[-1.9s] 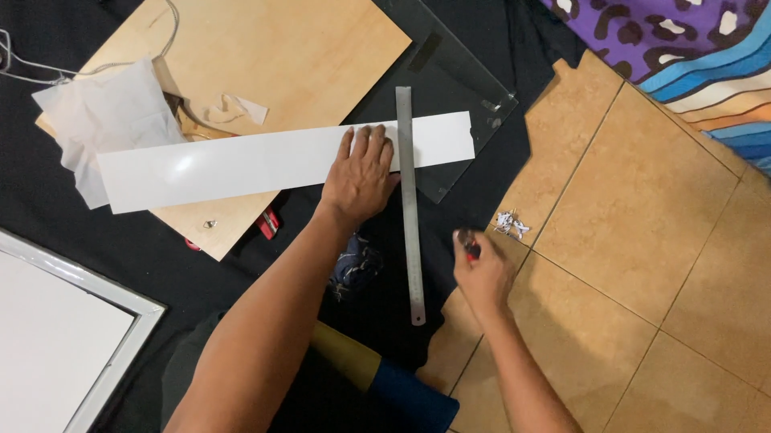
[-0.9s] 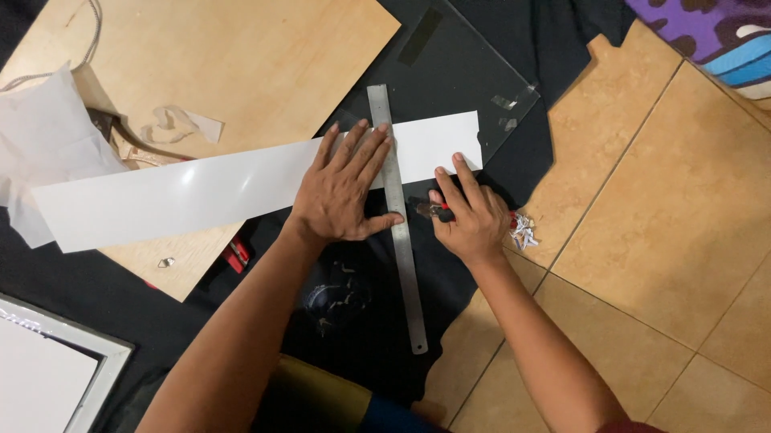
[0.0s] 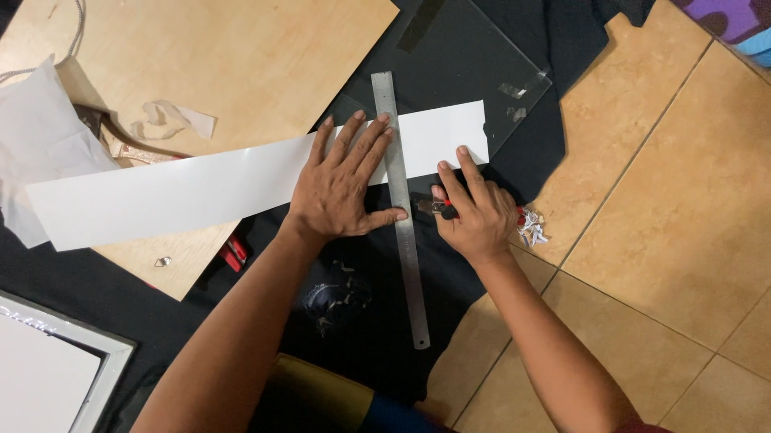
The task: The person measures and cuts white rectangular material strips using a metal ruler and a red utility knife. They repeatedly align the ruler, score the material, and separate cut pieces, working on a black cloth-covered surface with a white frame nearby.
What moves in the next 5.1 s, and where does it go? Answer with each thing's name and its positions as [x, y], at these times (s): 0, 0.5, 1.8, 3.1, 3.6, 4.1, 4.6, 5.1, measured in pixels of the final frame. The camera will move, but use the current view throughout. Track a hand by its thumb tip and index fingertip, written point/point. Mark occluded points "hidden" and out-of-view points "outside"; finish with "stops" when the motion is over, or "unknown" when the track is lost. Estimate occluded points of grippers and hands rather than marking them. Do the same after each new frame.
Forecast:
long white strip: [259, 179] [259, 178] [259, 178] [258, 172] [256, 171] [256, 171] [254, 173] [218, 178]
red utility knife: [459, 209] [458, 208] [455, 209] [460, 213] [425, 188] [400, 165] [396, 168] [412, 232]
left hand: [413, 221]/[392, 128] [412, 220]/[393, 127] [412, 218]/[393, 128] [400, 193]/[391, 153] stops
right hand: [437, 186]/[439, 163] [438, 185]/[440, 163] [434, 186]/[441, 164] [438, 188]/[445, 166] [431, 154]/[429, 154] [411, 166]/[415, 121] [409, 173]/[411, 129] [422, 235]/[420, 192]

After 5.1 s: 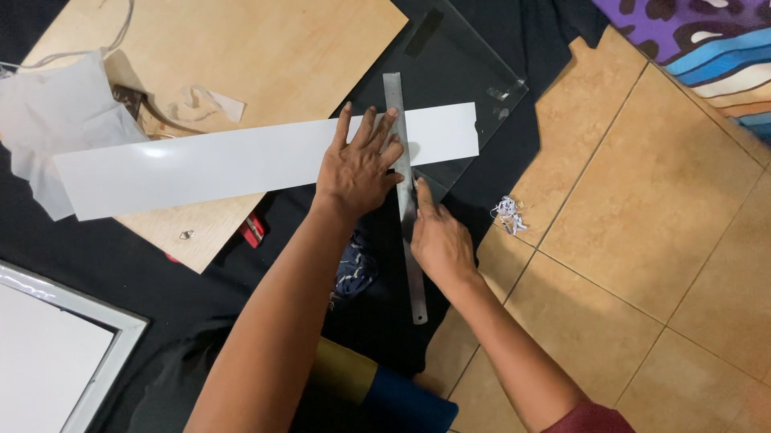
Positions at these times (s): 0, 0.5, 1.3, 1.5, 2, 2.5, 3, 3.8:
long white strip: [239, 162] [237, 160] [222, 189] [188, 193] [220, 187] [192, 208] [139, 254] outside
small white rectangular piece: [442, 132] [441, 130] [208, 130] outside outside stops
metal ruler: [406, 200] [406, 201] [386, 223] stops
red utility knife: [417, 209] [503, 153] [390, 188] [323, 173] [342, 174] [367, 238] stops
left hand: [402, 179]/[393, 144] [405, 175]/[394, 143] [192, 142]/[180, 143] outside [125, 215]/[120, 218] [79, 252]/[91, 232] [56, 267]/[82, 260] [119, 246]/[134, 232]
right hand: [423, 216]/[420, 179] [465, 143]/[497, 149] [359, 197]/[365, 180] [300, 192]/[311, 150] [323, 188]/[337, 144] [114, 262]/[108, 180] [156, 195]/[155, 150] [4, 164]/[18, 173]

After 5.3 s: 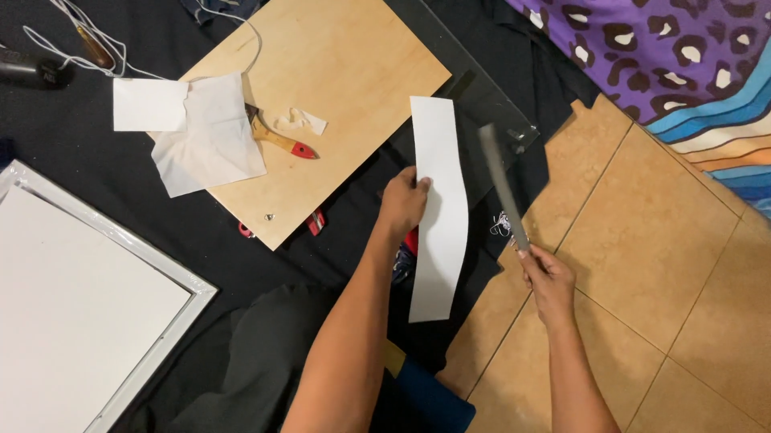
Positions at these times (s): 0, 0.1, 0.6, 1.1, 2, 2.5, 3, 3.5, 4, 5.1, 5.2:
long white strip: [442, 207] [436, 200] [354, 127] [181, 150] [445, 225] [433, 227] [442, 215] [451, 205] [445, 211] stops
metal ruler: [511, 210] [493, 218] [490, 171] [439, 164] [528, 239] [524, 214] [533, 184] [524, 168] [522, 169] [523, 175] [521, 175]
left hand: [429, 180]/[425, 172] [420, 162]/[420, 154] [312, 95]/[312, 79] [148, 142]/[156, 145] [430, 195]/[426, 192] [415, 196]/[418, 192] [426, 183]/[420, 163] [449, 194]/[439, 168] [462, 209]/[441, 175] stops
right hand: [520, 253]/[525, 245] [506, 258]/[521, 241] [503, 210]/[514, 194] [461, 207]/[470, 188] [522, 264]/[534, 256] [529, 223]/[530, 208] [526, 192]/[532, 174] [522, 179]/[524, 158] [525, 178]/[521, 165] [527, 184]/[526, 173] [526, 185]/[525, 173]

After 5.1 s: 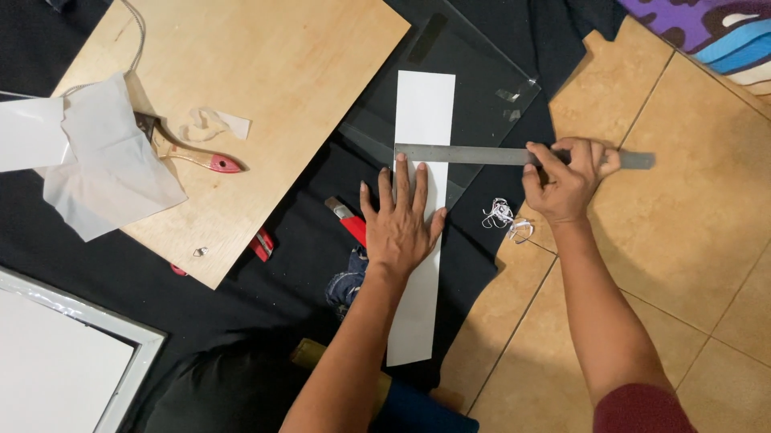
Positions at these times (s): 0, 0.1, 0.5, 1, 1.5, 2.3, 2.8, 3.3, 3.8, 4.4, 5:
red utility knife: [353, 225] [353, 225] [353, 225] [371, 206] [399, 177] [555, 201] [485, 150] stops
left hand: [443, 208]/[422, 165] [443, 208]/[422, 165] [447, 205]/[425, 161] [462, 212]/[422, 158] [443, 211]/[419, 171] [457, 217]/[423, 163] stops
right hand: [530, 163]/[528, 149] [530, 164]/[527, 148] [531, 162]/[530, 143] [332, 239]/[352, 212] [411, 155]/[408, 120] [519, 168]/[524, 148] [437, 139]/[440, 124] [433, 146]/[435, 133] stops

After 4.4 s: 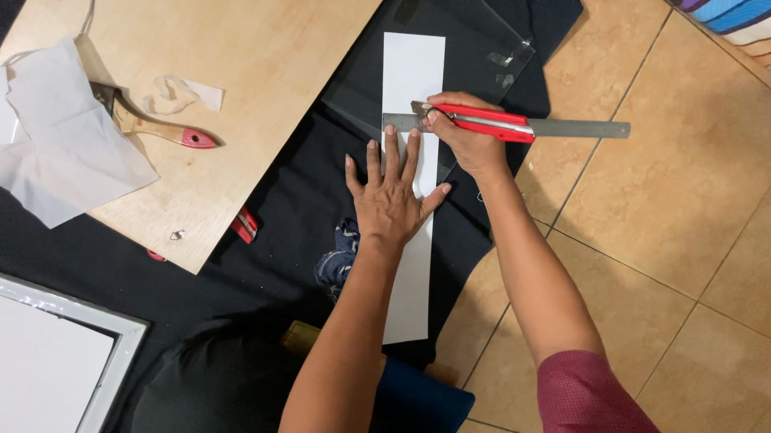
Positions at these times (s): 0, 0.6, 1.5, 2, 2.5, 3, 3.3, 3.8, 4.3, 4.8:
long white strip: [412, 186] [412, 186] [412, 186] [414, 193] [422, 201] [419, 101] [392, 67] [398, 36] [417, 2] [418, 15]
metal ruler: [506, 126] [506, 127] [509, 131] [513, 127] [505, 137] [519, 147] [518, 151] [532, 146] [522, 156] [520, 146]
red utility knife: [477, 120] [479, 121] [558, 173] [546, 174] [508, 161] [532, 164] [532, 165] [544, 162] [518, 165] [509, 158]
left hand: [448, 187]/[414, 133] [449, 187]/[416, 133] [450, 193]/[418, 132] [414, 170]/[378, 167] [408, 182]/[400, 177] [414, 70]/[393, 42] [404, 172]/[356, 156] [424, 202]/[391, 163] [435, 189]/[405, 156] [431, 187]/[419, 153]
right hand: [425, 112]/[427, 100] [424, 112]/[426, 100] [554, 151]/[551, 123] [526, 157]/[537, 151] [490, 146]/[502, 142] [510, 152]/[523, 144] [500, 144]/[524, 143] [513, 151]/[532, 149] [512, 166]/[498, 154] [501, 150]/[490, 151]

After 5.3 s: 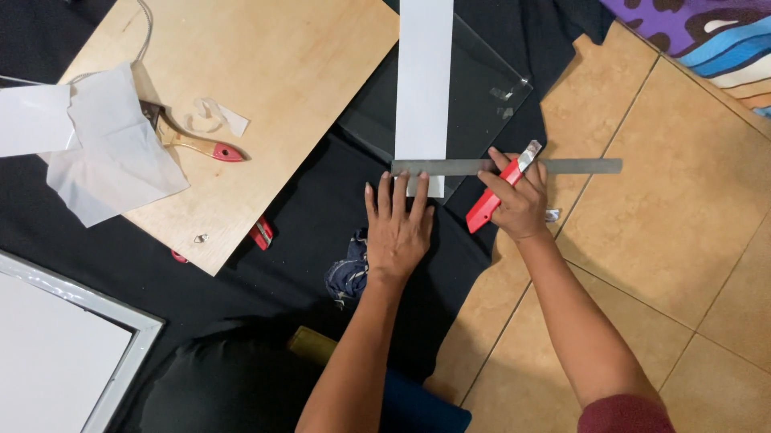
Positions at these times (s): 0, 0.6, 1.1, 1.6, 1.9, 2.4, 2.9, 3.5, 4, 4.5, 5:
red utility knife: [501, 188] [506, 185] [508, 183] [506, 184] [507, 183] [571, 154] [582, 158] [526, 175] [487, 194] stops
right hand: [488, 177]/[479, 175] [490, 180]/[482, 170] [493, 181]/[484, 167] [491, 180]/[484, 168] [493, 177]/[485, 164] [553, 132]/[544, 116] [565, 133]/[549, 130] [513, 158]/[519, 134] [470, 172]/[473, 159] [477, 174]/[471, 159] [479, 173]/[477, 158]

